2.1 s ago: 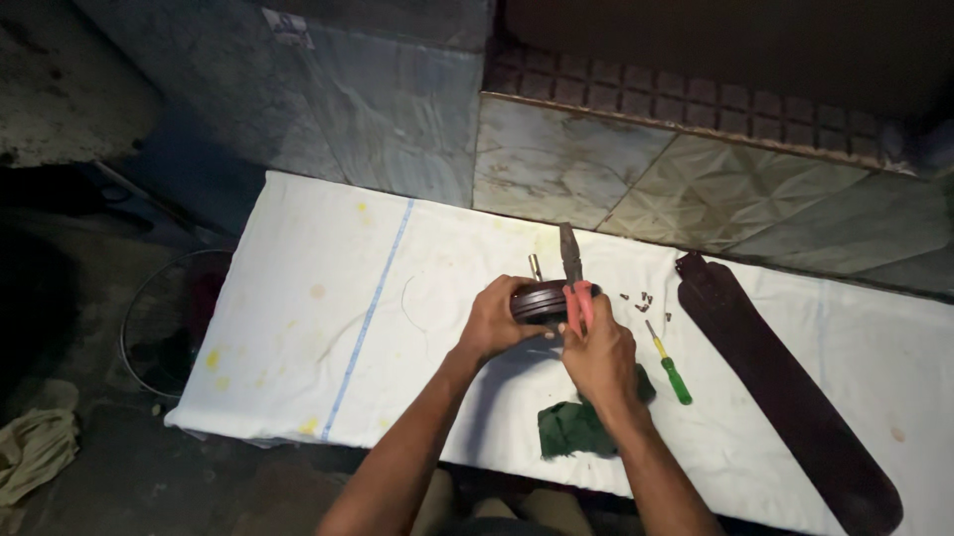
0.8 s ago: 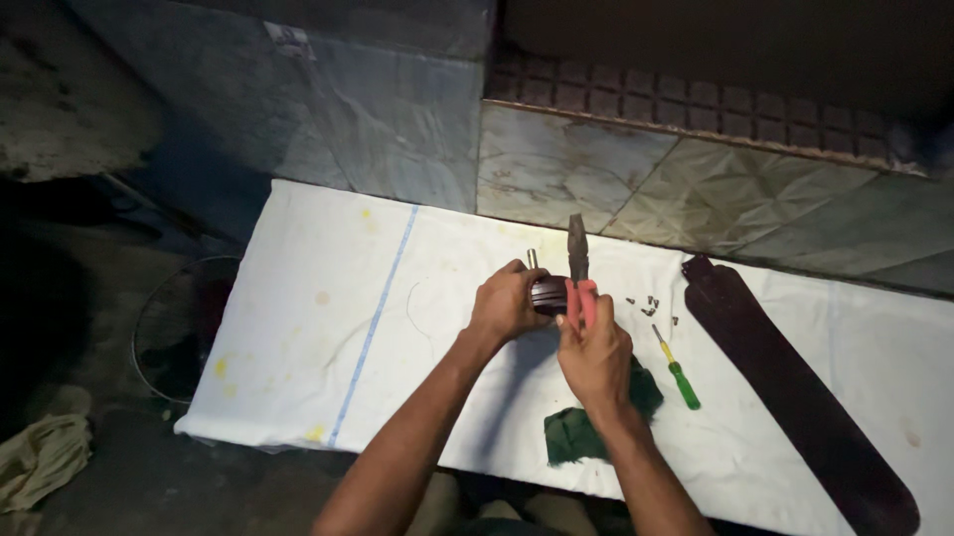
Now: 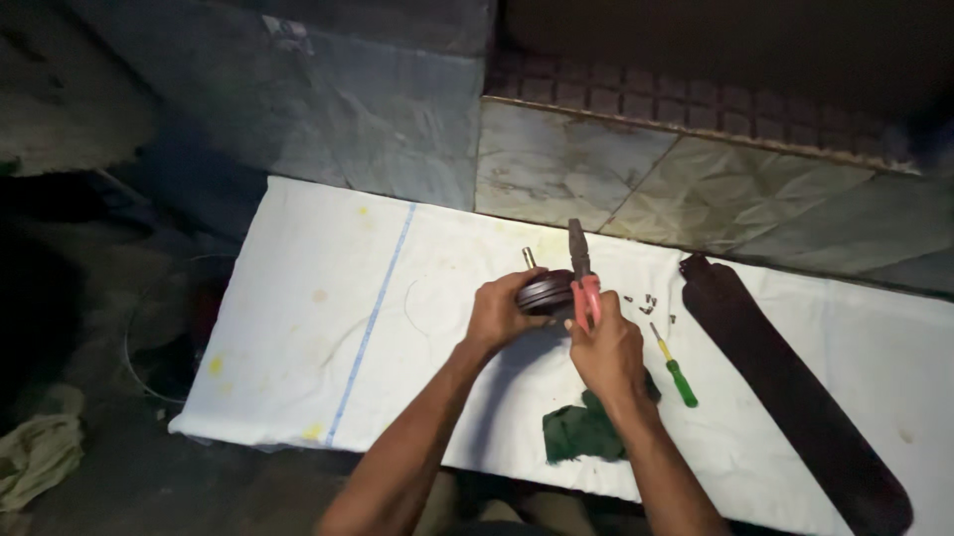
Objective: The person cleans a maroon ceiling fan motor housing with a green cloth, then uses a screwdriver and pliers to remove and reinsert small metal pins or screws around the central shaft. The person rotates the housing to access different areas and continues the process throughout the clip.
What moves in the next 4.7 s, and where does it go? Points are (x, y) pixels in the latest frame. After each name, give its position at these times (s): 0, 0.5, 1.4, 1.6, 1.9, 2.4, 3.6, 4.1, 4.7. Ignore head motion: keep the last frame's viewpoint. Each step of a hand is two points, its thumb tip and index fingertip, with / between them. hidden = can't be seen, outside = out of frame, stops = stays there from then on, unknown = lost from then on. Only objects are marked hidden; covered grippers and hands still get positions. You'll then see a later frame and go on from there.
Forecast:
maroon fan motor housing: (552, 292) (552, 298) (549, 296) (546, 297) (547, 300) (544, 325) (527, 325) stops
red-handled pliers: (583, 275) (578, 267) (574, 275) (578, 280) (610, 296) (606, 323) stops
small metal screw: (642, 308) (642, 308) (642, 308) (642, 308) (642, 308) (642, 308) (642, 308) (621, 307) (592, 304)
left hand: (551, 321)/(543, 266) (550, 322)/(551, 277) (552, 322)/(548, 272) (544, 337)/(540, 280) (535, 333)/(530, 279) (524, 348)/(530, 301) (521, 375)/(476, 295) stops
right hand: (570, 322)/(595, 308) (562, 323)/(587, 311) (560, 325)/(581, 301) (560, 326)/(585, 311) (584, 328)/(609, 321) (593, 361)/(616, 342) (542, 341)/(568, 301) (632, 317)/(634, 305) (593, 308)/(590, 298)

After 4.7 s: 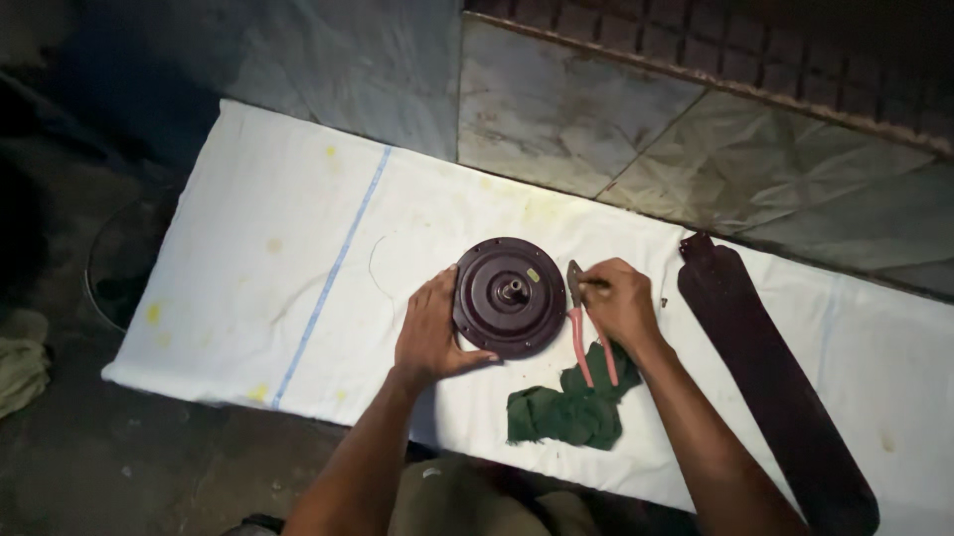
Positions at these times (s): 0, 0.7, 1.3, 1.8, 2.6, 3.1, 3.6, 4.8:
small metal screw: (583, 284) (561, 293) (560, 293) (557, 292) (555, 291) (555, 286) (559, 286) (563, 288)
small metal screw: (641, 297) (641, 297) (641, 297) (641, 297) (641, 297) (641, 297) (641, 297) (595, 284)
right hand: (585, 286)/(583, 274) (567, 295)/(563, 290) (563, 295)/(573, 280) (557, 288)/(572, 286) (558, 290)/(577, 292) (558, 287)/(576, 286) (561, 288)/(572, 291) (605, 291)/(599, 280)

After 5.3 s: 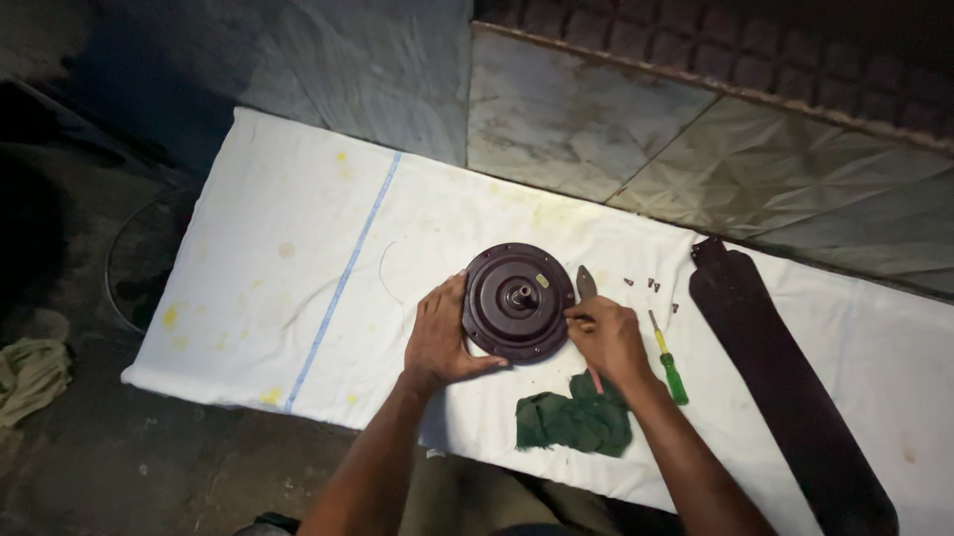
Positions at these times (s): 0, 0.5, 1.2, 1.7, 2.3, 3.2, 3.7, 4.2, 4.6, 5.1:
right hand: (571, 321)/(569, 310) (566, 318)/(581, 291) (569, 322)/(578, 318) (563, 311)/(578, 331) (563, 312)/(579, 324) (562, 312)/(576, 328) (564, 318)/(577, 303) (565, 317)/(584, 299) (565, 319)/(579, 304) (567, 319)/(578, 308)

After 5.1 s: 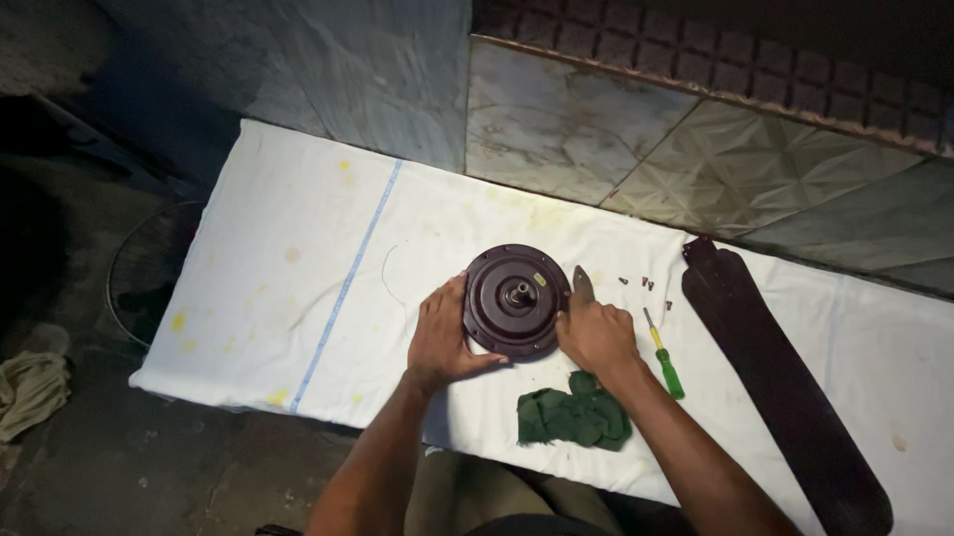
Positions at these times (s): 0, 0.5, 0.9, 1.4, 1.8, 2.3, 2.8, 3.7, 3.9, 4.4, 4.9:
small metal screw: (668, 305) (668, 305) (668, 305) (668, 305) (668, 305) (668, 305) (668, 305) (677, 296) (615, 293) (566, 301) (568, 304)
left hand: (510, 361)/(463, 273) (510, 362)/(463, 274) (510, 363)/(463, 274) (510, 364)/(464, 274) (510, 361)/(463, 274) (507, 357)/(459, 272) (493, 334)/(451, 274) (489, 328)/(459, 273) (502, 348)/(461, 275) stops
right hand: (565, 317)/(576, 306) (564, 317)/(577, 319) (566, 321)/(578, 308) (565, 318)/(574, 319) (566, 318)/(578, 318) (568, 320)/(577, 328) (536, 351)/(549, 364) (679, 304)/(674, 294) (621, 300)/(621, 291) (574, 306)/(574, 294) (576, 308)/(575, 293)

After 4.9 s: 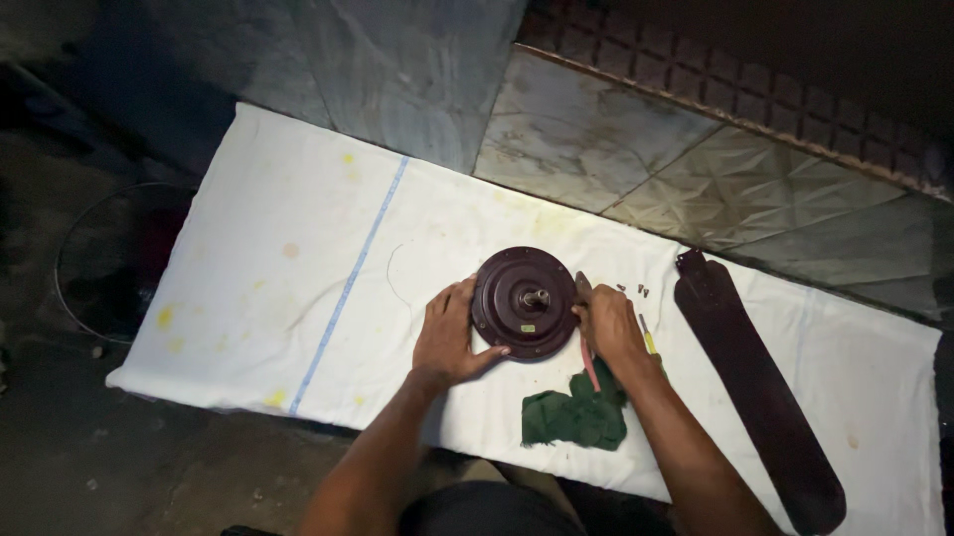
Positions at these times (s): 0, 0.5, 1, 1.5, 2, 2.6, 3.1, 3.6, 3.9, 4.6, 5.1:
right hand: (579, 311)/(577, 297) (575, 300)/(582, 287) (577, 300)/(585, 306) (578, 311)/(584, 287) (574, 312)/(585, 304) (574, 320)/(588, 300) (579, 312)/(577, 301) (573, 305)/(587, 298) (573, 313)/(582, 278) stops

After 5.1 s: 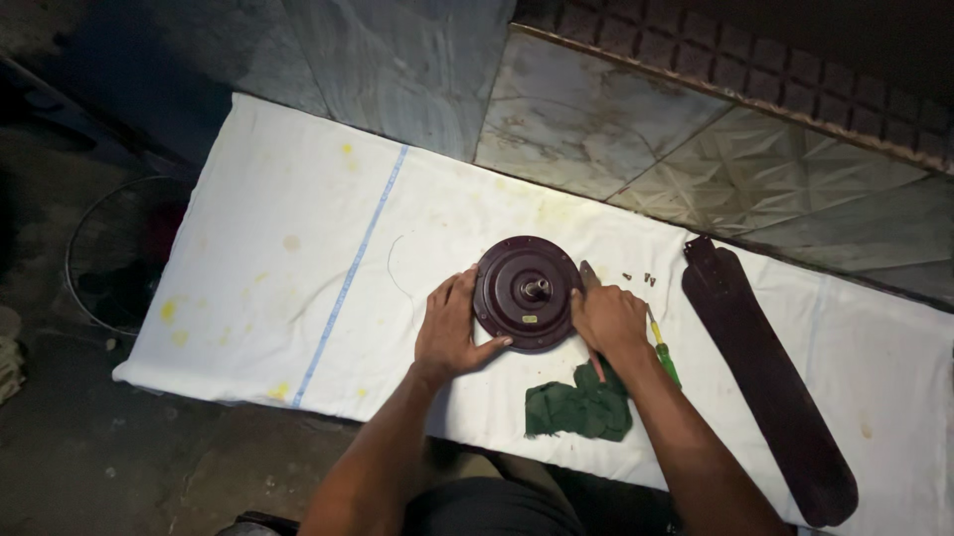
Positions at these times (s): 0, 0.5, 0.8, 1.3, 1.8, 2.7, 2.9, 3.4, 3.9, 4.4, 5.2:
small metal screw: (628, 275) (628, 275) (628, 275) (628, 275) (628, 275) (629, 269) (620, 273) (581, 311) (574, 314) stops
right hand: (577, 295)/(589, 268) (577, 299)/(588, 264) (581, 301)/(590, 261) (582, 302)/(592, 259) (582, 304)/(593, 262) (626, 273)/(630, 268) (619, 273)/(621, 269) (585, 319)/(582, 308) (580, 317)/(578, 305) (578, 322)/(581, 316) (571, 315)/(585, 314)

